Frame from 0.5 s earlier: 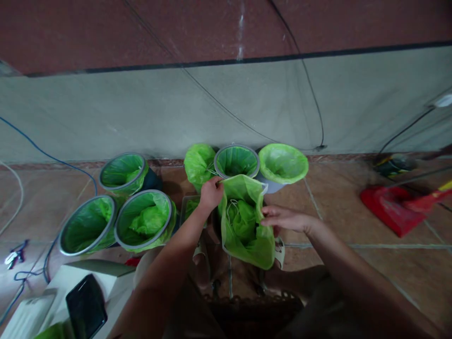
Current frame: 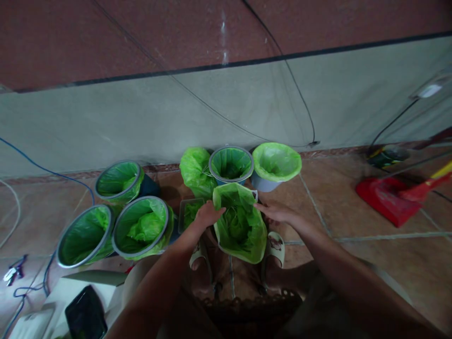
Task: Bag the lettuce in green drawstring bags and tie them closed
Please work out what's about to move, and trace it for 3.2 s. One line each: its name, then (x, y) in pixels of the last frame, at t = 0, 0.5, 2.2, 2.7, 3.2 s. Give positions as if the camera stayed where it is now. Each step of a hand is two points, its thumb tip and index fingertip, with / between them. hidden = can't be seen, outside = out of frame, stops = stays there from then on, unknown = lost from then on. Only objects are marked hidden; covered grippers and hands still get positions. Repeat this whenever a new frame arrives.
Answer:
left hand: (224, 210)/(214, 208) (210, 206)/(211, 206) unknown

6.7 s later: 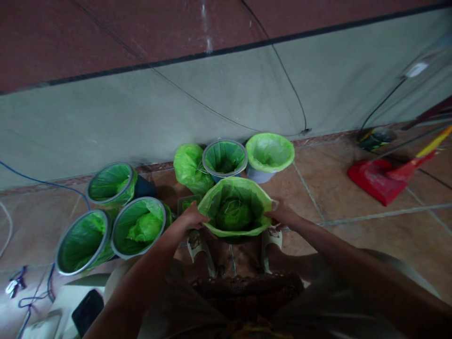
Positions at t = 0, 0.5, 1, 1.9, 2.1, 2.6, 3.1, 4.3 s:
filled green drawstring bag: (236, 208) (235, 209) (234, 209) (237, 214) (233, 221) (231, 216) (232, 216) (234, 222)
right hand: (263, 214)/(269, 208) (267, 208)/(270, 208) (270, 200)/(270, 205) (240, 191)/(242, 180) (219, 208)/(217, 193) (235, 208)/(235, 211) (229, 189)/(239, 197) (242, 188)/(246, 197)

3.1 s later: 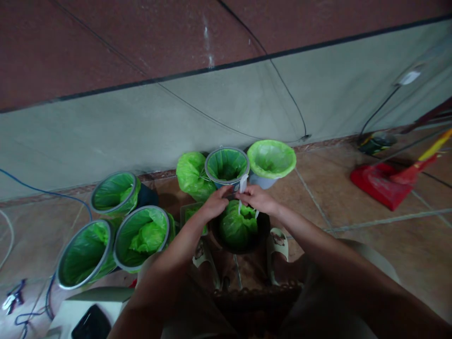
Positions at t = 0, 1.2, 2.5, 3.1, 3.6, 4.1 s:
left hand: (233, 202)/(237, 192) (257, 210)/(249, 219) (244, 200)/(242, 205) (241, 196)/(241, 201) (249, 211)/(246, 210) (246, 198)/(245, 201)
right hand: (234, 197)/(244, 205) (247, 196)/(251, 204) (244, 200)/(243, 202) (249, 194)/(248, 198) (244, 204)/(245, 205) (242, 194)/(243, 204)

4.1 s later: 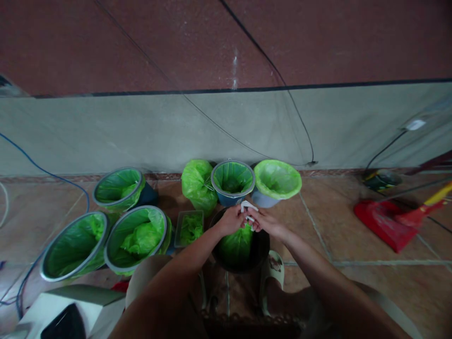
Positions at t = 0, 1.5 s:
right hand: (247, 209)/(246, 220) (247, 219)/(246, 223)

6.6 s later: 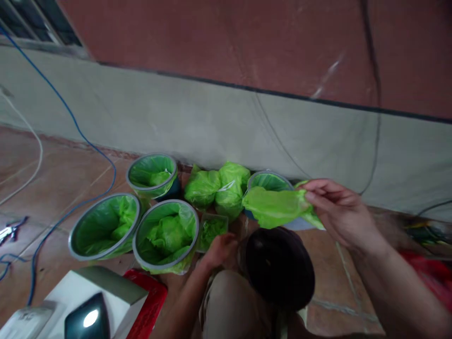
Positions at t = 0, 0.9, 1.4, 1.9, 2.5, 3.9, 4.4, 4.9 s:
empty green drawstring bag: (279, 205) outside (334, 289) outside (342, 315) (413, 301) outside outside
left hand: (237, 242)/(239, 237) (362, 280)/(380, 285) unknown
right hand: (308, 194)/(308, 188) outside outside outside outside/(358, 335) outside outside outside

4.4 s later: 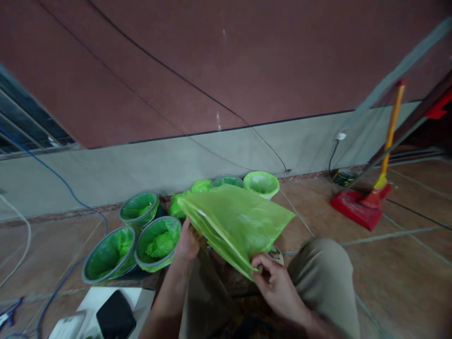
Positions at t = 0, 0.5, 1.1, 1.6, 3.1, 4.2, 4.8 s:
empty green drawstring bag: (235, 224) (231, 254) (222, 269) (199, 280) (220, 232) (235, 227) (240, 228)
left hand: (190, 215)/(202, 221) (188, 234)/(196, 235) (185, 256)/(183, 250) (150, 284)/(149, 275) (154, 224)/(149, 228) (235, 210)/(233, 210) (241, 223)/(240, 220)
right hand: (255, 272)/(253, 274) (206, 319)/(204, 322) (244, 229)/(244, 225) unknown

